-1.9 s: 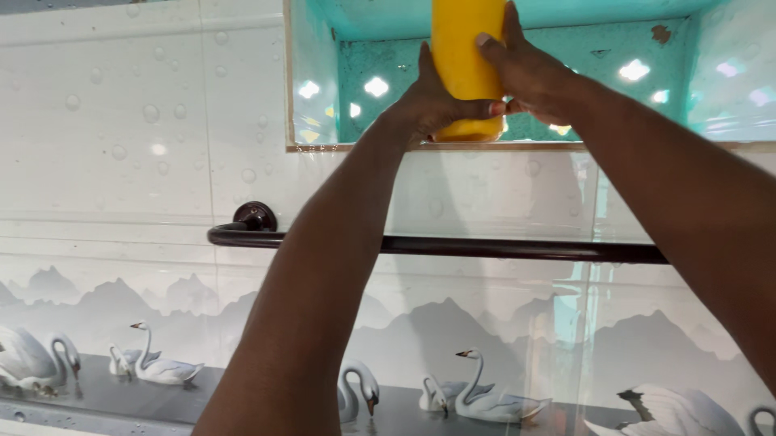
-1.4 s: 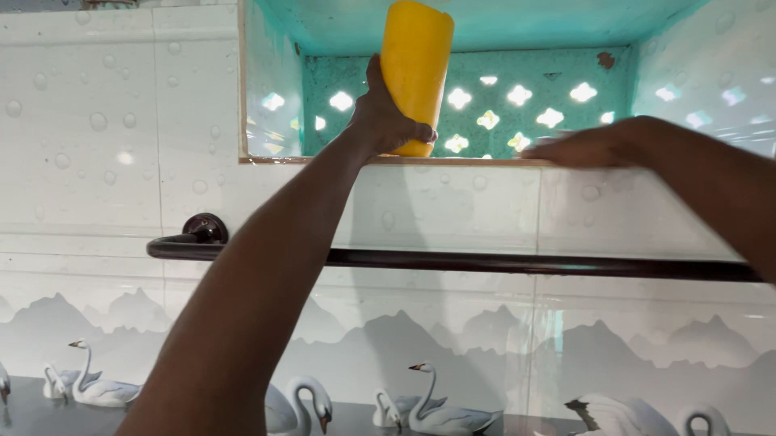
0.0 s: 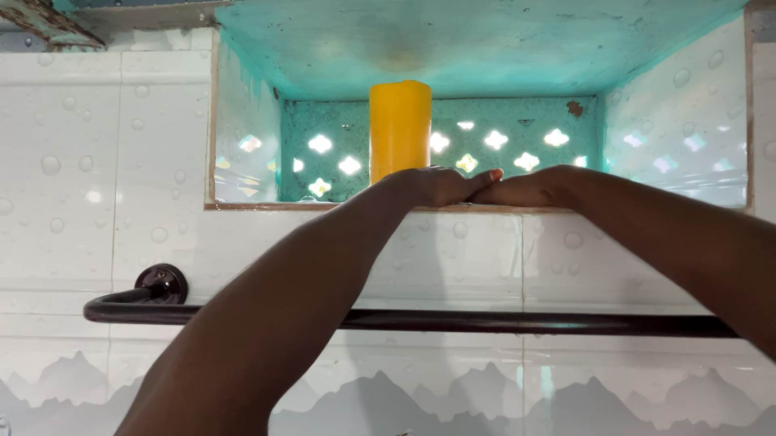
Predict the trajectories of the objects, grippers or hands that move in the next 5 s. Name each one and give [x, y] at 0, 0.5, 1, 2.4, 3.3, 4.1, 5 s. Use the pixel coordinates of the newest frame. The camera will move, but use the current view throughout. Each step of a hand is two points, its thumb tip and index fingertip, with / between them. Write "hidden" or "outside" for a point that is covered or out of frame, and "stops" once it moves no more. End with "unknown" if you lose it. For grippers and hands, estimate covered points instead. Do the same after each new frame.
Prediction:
yellow plastic mug: [400, 140] [400, 140] [400, 140] [398, 139] [357, 119] [314, 108] [320, 98]
left hand: [499, 175]/[474, 207] [497, 200]/[473, 212] [492, 197]/[461, 213] [417, 154]/[339, 103] [375, 152]/[325, 91] [341, 151]/[290, 70] [340, 143]/[309, 62]
right hand: [467, 195]/[482, 199] [535, 205]/[550, 210] [570, 201]/[574, 204] [472, 198]/[464, 201] [364, 195]/[381, 197] [324, 193]/[345, 202] [293, 191]/[313, 189]

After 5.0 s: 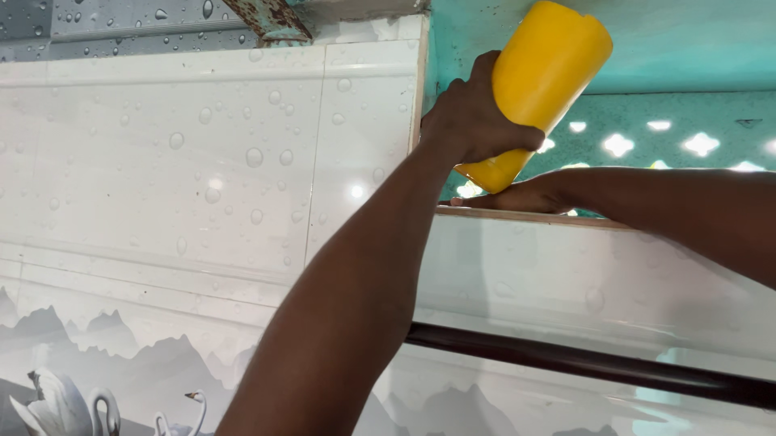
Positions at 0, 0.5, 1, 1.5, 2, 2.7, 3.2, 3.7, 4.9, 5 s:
yellow plastic mug: [533, 94] [546, 88] [552, 75] [542, 105] [470, 116] [476, 106] [611, 97] [747, 129] [652, 142] [639, 147]
left hand: [538, 147]/[499, 55] [541, 142]/[498, 51] [552, 119]/[507, 51] [523, 163]/[508, 52] [455, 164]/[491, 73] [483, 138]/[511, 94] [604, 130]/[667, 75] [737, 153]/outside [624, 163]/[694, 94] [619, 163]/[684, 96]
right hand: [458, 196]/[461, 194] [466, 204]/[472, 198] [470, 201]/[473, 199] [576, 203]/[577, 203] [517, 201]/[506, 199] [479, 202]/[464, 201] [550, 209]/[533, 196] outside outside outside

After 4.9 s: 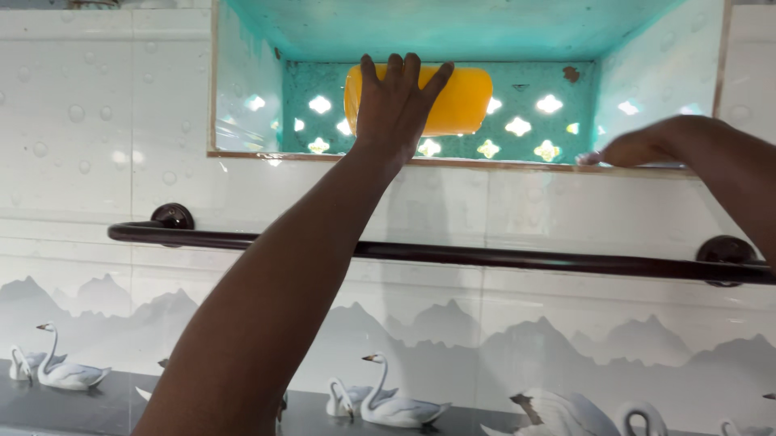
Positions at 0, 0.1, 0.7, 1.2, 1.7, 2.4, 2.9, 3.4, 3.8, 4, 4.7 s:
yellow plastic mug: [420, 99] [413, 104] [401, 101] [405, 103] [435, 87] [424, 91] [438, 98] [379, 70] [304, 44] [310, 61] [294, 46]
left hand: [412, 117]/[444, 62] [410, 117]/[438, 63] [389, 120]/[420, 62] [389, 133]/[419, 60] [421, 132]/[434, 44] [415, 138]/[423, 53] [422, 147]/[430, 60] [364, 123]/[358, 31] [307, 109]/[260, 4] [314, 121]/[268, 20] [307, 111]/[243, 15]
right hand: [581, 156]/[598, 155] [577, 159]/[590, 160] [465, 142]/[473, 144] [513, 163]/[526, 164] [532, 162]/[547, 164] [450, 152]/[453, 155] [523, 165]/[533, 170] [343, 152]/[342, 156] [348, 147]/[365, 149] [390, 156]/[408, 170] [339, 141]/[349, 142]

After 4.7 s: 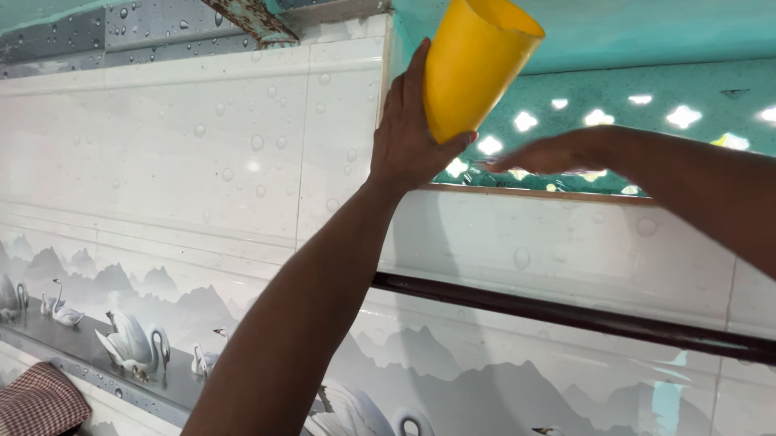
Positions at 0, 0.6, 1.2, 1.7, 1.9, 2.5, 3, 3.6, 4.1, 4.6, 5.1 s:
yellow plastic mug: [470, 70] [492, 85] [463, 60] [479, 76] [492, 77] [572, 83] [611, 69] [641, 84] [630, 98] [622, 67] [627, 97]
left hand: [471, 138]/[424, 43] [495, 143]/[442, 46] [471, 121]/[413, 37] [468, 132]/[426, 49] [477, 138]/[438, 54] [530, 144]/[566, 38] [561, 134]/[625, 8] [585, 146]/[672, 27] [583, 148]/[661, 51] [582, 124]/[644, 23] [592, 144]/[646, 53]
right hand: [494, 168]/[495, 166] [457, 178]/[461, 186] [420, 176]/[427, 179] [435, 214]/[419, 181] [442, 228]/[420, 189] outside [611, 146]/[574, 158] [619, 176]/[594, 180] outside [611, 168]/[610, 165] [723, 202]/[738, 206]

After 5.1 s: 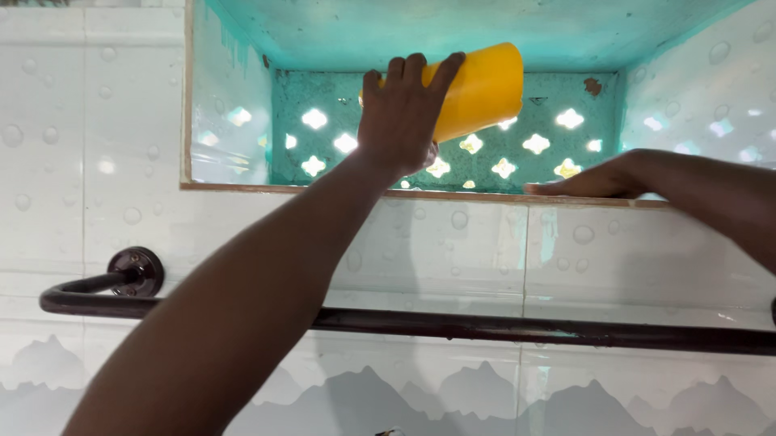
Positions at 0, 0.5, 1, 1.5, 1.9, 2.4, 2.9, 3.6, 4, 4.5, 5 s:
yellow plastic mug: [449, 94] [421, 92] [359, 65] [317, 56] [324, 51] [310, 62] [285, 82] [266, 115] [305, 120] [411, 165] [481, 210]
left hand: [427, 139]/[457, 53] [400, 138]/[431, 52] [349, 116]/[341, 16] [311, 117]/[279, 6] [324, 117]/[282, 2] [320, 112]/[261, 26] [293, 145]/[201, 42] [297, 177]/[180, 81] [334, 194]/[217, 87] [451, 216]/[334, 122] [522, 269]/[395, 171]
right hand: [532, 191]/[547, 194] [535, 190]/[563, 184] [381, 178]/[393, 185] [297, 175]/[320, 183] [241, 167]/[247, 167] [261, 205]/[261, 191] [260, 239]/[262, 214] [362, 269]/[356, 281] [420, 236]/[423, 238] [434, 313]/[431, 295] [758, 340]/[756, 326]

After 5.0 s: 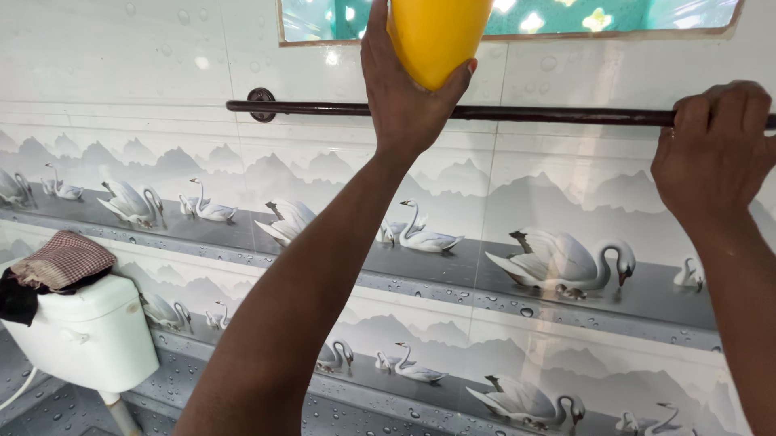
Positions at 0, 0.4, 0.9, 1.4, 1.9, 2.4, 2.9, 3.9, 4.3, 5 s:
yellow plastic mug: [436, 22] [345, 54] [175, 109] [56, 168] outside outside hidden hidden hidden hidden
left hand: [469, 65]/outside [381, 95]/[291, 31] [210, 162]/[118, 103] [91, 221]/outside outside outside unknown
right hand: [688, 143]/[689, 132] [520, 138]/[519, 128] [296, 121]/[296, 100] [164, 224]/[177, 208] [84, 316]/[39, 245] outside outside unknown

